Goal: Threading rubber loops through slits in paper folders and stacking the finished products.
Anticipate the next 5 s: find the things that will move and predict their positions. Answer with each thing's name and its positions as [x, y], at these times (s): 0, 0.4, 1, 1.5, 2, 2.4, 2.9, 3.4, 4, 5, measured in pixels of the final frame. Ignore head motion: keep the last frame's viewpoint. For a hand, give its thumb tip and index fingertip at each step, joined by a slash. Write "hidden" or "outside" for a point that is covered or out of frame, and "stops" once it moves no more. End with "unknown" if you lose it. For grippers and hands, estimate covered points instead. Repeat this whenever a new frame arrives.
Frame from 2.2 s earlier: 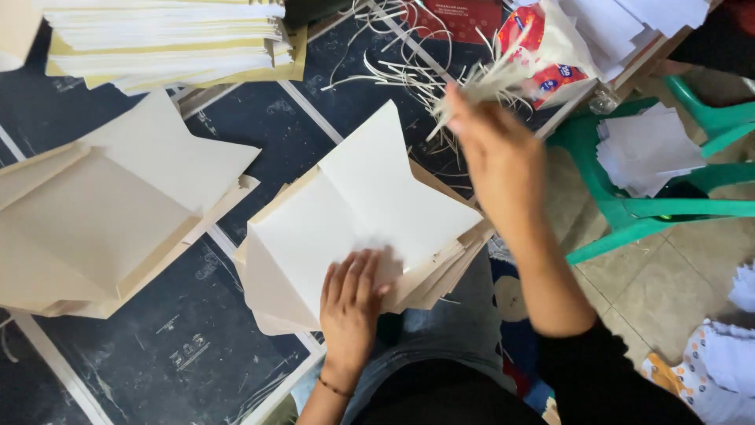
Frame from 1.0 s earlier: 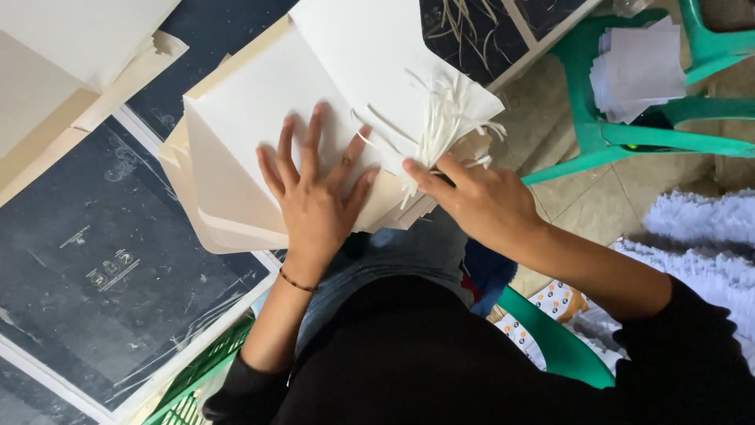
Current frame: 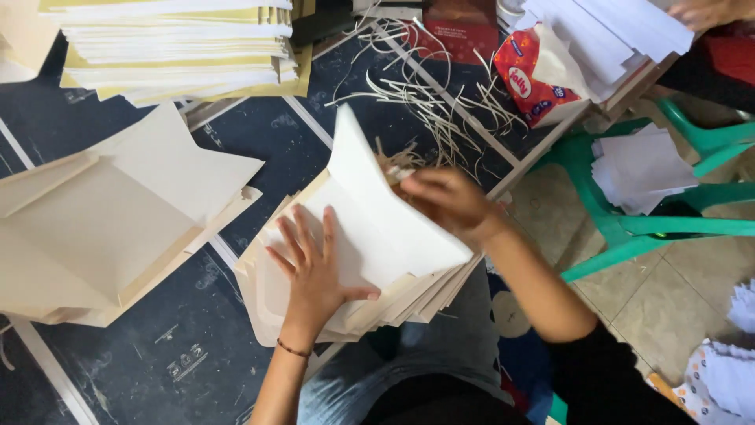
bundle of white strips: [399, 169] [366, 194] [369, 190] [377, 176] [385, 160] [362, 109] [440, 217] [433, 220] [407, 154] [375, 192]
beige paper folder with white inside: [352, 230] [337, 240] [331, 255] hidden hidden hidden hidden hidden hidden hidden
beige paper folder with white inside: [112, 213] [112, 213] [103, 193] [349, 211] [330, 213] [333, 230] [338, 223] [339, 215] [344, 226] [323, 262]
beige paper folder with white inside: hidden hidden hidden [99, 205] [99, 205] [99, 205] [99, 205] [99, 205] [99, 205] [113, 220]
left hand: [387, 302]/[329, 211] [355, 290]/[347, 237] [135, 247]/[128, 258] [357, 307]/[363, 306] [374, 273]/[375, 242] [378, 275]/[377, 244] [379, 271]/[375, 244] [374, 286]/[379, 245] [386, 301]/[329, 208] [173, 260]/[169, 274]
right hand: [398, 187]/[385, 197] [350, 242]/[334, 221] [349, 242]/[339, 215] [380, 212]/[376, 173] [371, 209]/[355, 185] [345, 158]/[328, 140] [441, 258]/[410, 250] [417, 267]/[408, 253] [415, 161]/[408, 180] [355, 239]/[340, 219]

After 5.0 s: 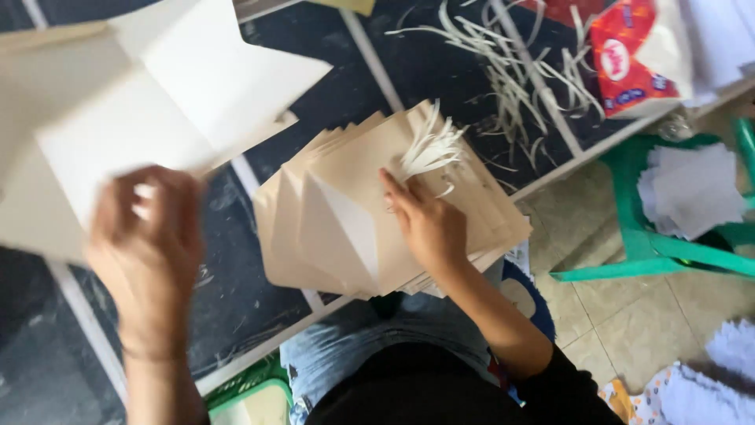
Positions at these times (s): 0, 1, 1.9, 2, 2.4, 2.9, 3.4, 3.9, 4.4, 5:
bundle of white strips: [429, 149] [404, 76] [485, 194] [486, 189] [500, 106] [433, 137] [414, 147] [450, 108] [510, 40] [453, 109]
beige paper folder with white inside: [136, 112] [365, 188] [375, 171] [378, 168] [379, 181] [365, 203] [356, 216] [356, 216] hidden hidden
beige paper folder with white inside: hidden [140, 102] [140, 102] [140, 102] [140, 102] [140, 102] [129, 98] [384, 157] [377, 167] [366, 177]
left hand: [196, 175]/[190, 190] [412, 240]/[404, 201] [412, 243]/[405, 206] [402, 250]/[408, 208] [388, 261]/[344, 161] [367, 234]/[359, 189] [162, 176]/[145, 150] [348, 245]/[349, 242] [400, 243]/[392, 212] [401, 243]/[393, 208]
right hand: [393, 196]/[384, 170] [383, 121]/[361, 103] [479, 247]/[439, 225] [470, 232]/[447, 212] [523, 96]/[508, 95] [390, 191]/[377, 163] [379, 193]/[373, 165] [386, 186]/[382, 160] [435, 102]/[454, 118] [422, 161]/[404, 146]

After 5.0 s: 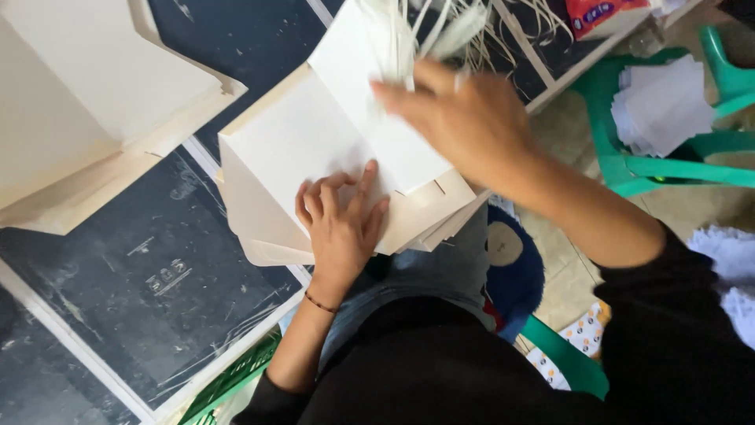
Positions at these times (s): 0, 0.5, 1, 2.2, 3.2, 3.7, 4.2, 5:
bundle of white strips: [419, 41] [458, 149] outside [371, 99] [396, 34] [451, 64] [449, 151] [416, 54]
beige paper folder with white inside: [336, 136] [345, 131] [350, 130] [327, 177] hidden hidden hidden hidden
beige paper folder with white inside: [65, 89] [65, 89] [65, 89] [35, 83] [337, 147] [330, 145] [335, 147] [349, 160]
left hand: [385, 202]/[371, 166] [387, 203]/[377, 165] [373, 222]/[338, 137] [73, 154]/[63, 154] [379, 201]/[375, 162] [377, 201]/[375, 163] [371, 208]/[377, 167] [375, 188]/[347, 135]
right hand: [393, 107]/[371, 93] [438, 206]/[425, 184] [524, 2]/[508, 4] [351, 159]/[342, 130] [354, 103]/[351, 81] [412, 132]/[392, 121] [422, 203]/[412, 187] [381, 127]/[364, 106]

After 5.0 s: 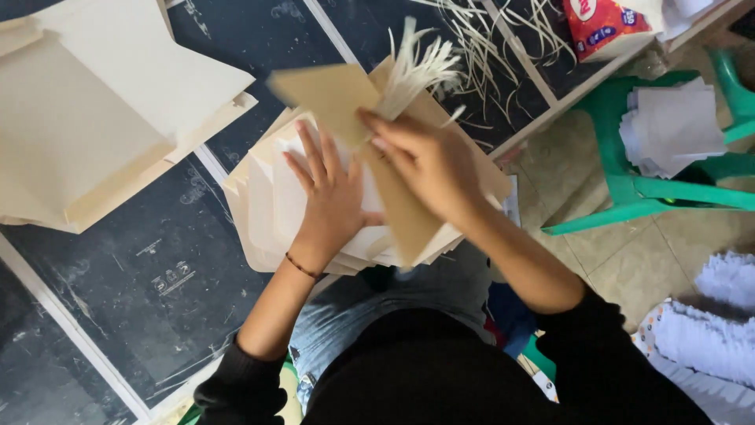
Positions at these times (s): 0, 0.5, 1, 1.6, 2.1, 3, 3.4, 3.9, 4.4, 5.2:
bundle of white strips: [413, 73] [399, 92] [415, 72] [408, 46] [461, 79] [460, 169] [461, 159] [466, 66] [402, 93] [401, 100]
beige paper folder with white inside: [348, 171] [333, 181] [333, 181] hidden hidden hidden hidden hidden hidden hidden
beige paper folder with white inside: [88, 106] [51, 98] [364, 108] [342, 146] [348, 148] [369, 127] [372, 131] [381, 137] [355, 165] [361, 213]
beige paper folder with white inside: hidden hidden [111, 78] [111, 78] [111, 78] [111, 78] [111, 78] [111, 78] [111, 78] [288, 101]
left hand: [375, 198]/[349, 147] [154, 177]/[127, 153] [353, 216]/[351, 206] [387, 200]/[391, 173] [398, 204]/[392, 167] [393, 209]/[401, 172] [367, 226]/[397, 177] [375, 231]/[329, 111] [340, 199]/[349, 154] [274, 221]/[266, 192]
right hand: [378, 141]/[363, 121] [367, 153]/[352, 125] [408, 159]/[405, 168] [369, 102]/[354, 88] [404, 123]/[424, 127] [440, 224]/[431, 202] [440, 212]/[428, 188] [480, 65]/[457, 67] [369, 158]/[355, 130] [386, 171]/[384, 175]

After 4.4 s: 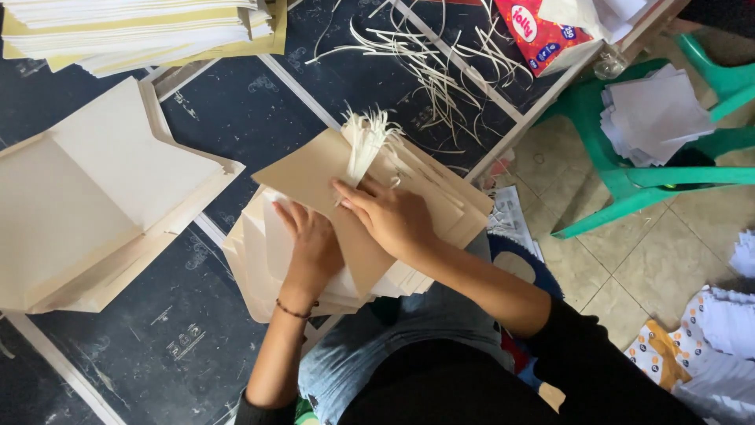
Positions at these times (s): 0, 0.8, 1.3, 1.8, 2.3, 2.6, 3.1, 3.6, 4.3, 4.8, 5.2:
bundle of white strips: [366, 144] [371, 147] [472, 69] [360, 114] [411, 137] [433, 192] [433, 197] [497, 119] [411, 96] [373, 143] [373, 152]
beige paper folder with white inside: [336, 213] [351, 255] hidden hidden hidden hidden hidden hidden hidden hidden hidden
beige paper folder with white inside: [83, 189] [237, 186] [337, 198] [324, 199] [325, 191] [326, 193] [328, 194] [339, 193] [352, 193] [339, 221] [339, 220]
left hand: [335, 243]/[336, 201] [263, 278]/[250, 254] [373, 250]/[360, 242] [375, 244]/[360, 215] [375, 240]/[359, 213] [376, 239]/[359, 216] [377, 238]/[360, 214] [363, 261]/[367, 217] [387, 272]/[317, 183] [338, 270]/[335, 223] [340, 261]/[333, 208]
right hand: [347, 205]/[329, 182] [369, 212]/[366, 216] [432, 118]/[416, 88] [345, 169]/[326, 155] [391, 191]/[366, 179] [446, 232]/[400, 222] [425, 247]/[402, 225] [451, 181]/[439, 163] [399, 129]/[375, 115] [352, 210]/[331, 182] [347, 208]/[330, 184]

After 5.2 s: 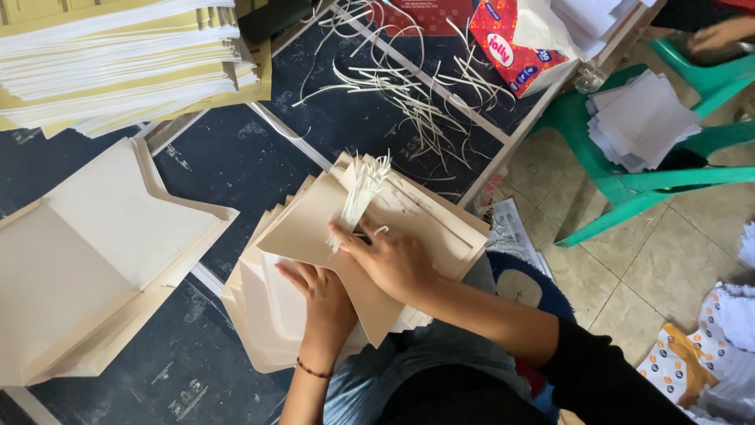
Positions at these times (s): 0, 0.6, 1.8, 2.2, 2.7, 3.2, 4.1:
left hand: [341, 298]/[330, 246] [340, 279]/[336, 243] [337, 281]/[332, 251] [329, 290]/[331, 282] [327, 251]/[307, 221] [364, 235]/[354, 199] [126, 313]/[118, 316]
right hand: [342, 248]/[323, 227] [342, 249]/[335, 223] [345, 249]/[335, 222] [346, 248]/[337, 221] [354, 244]/[339, 222] [367, 241]/[362, 244] [347, 244]/[334, 223]

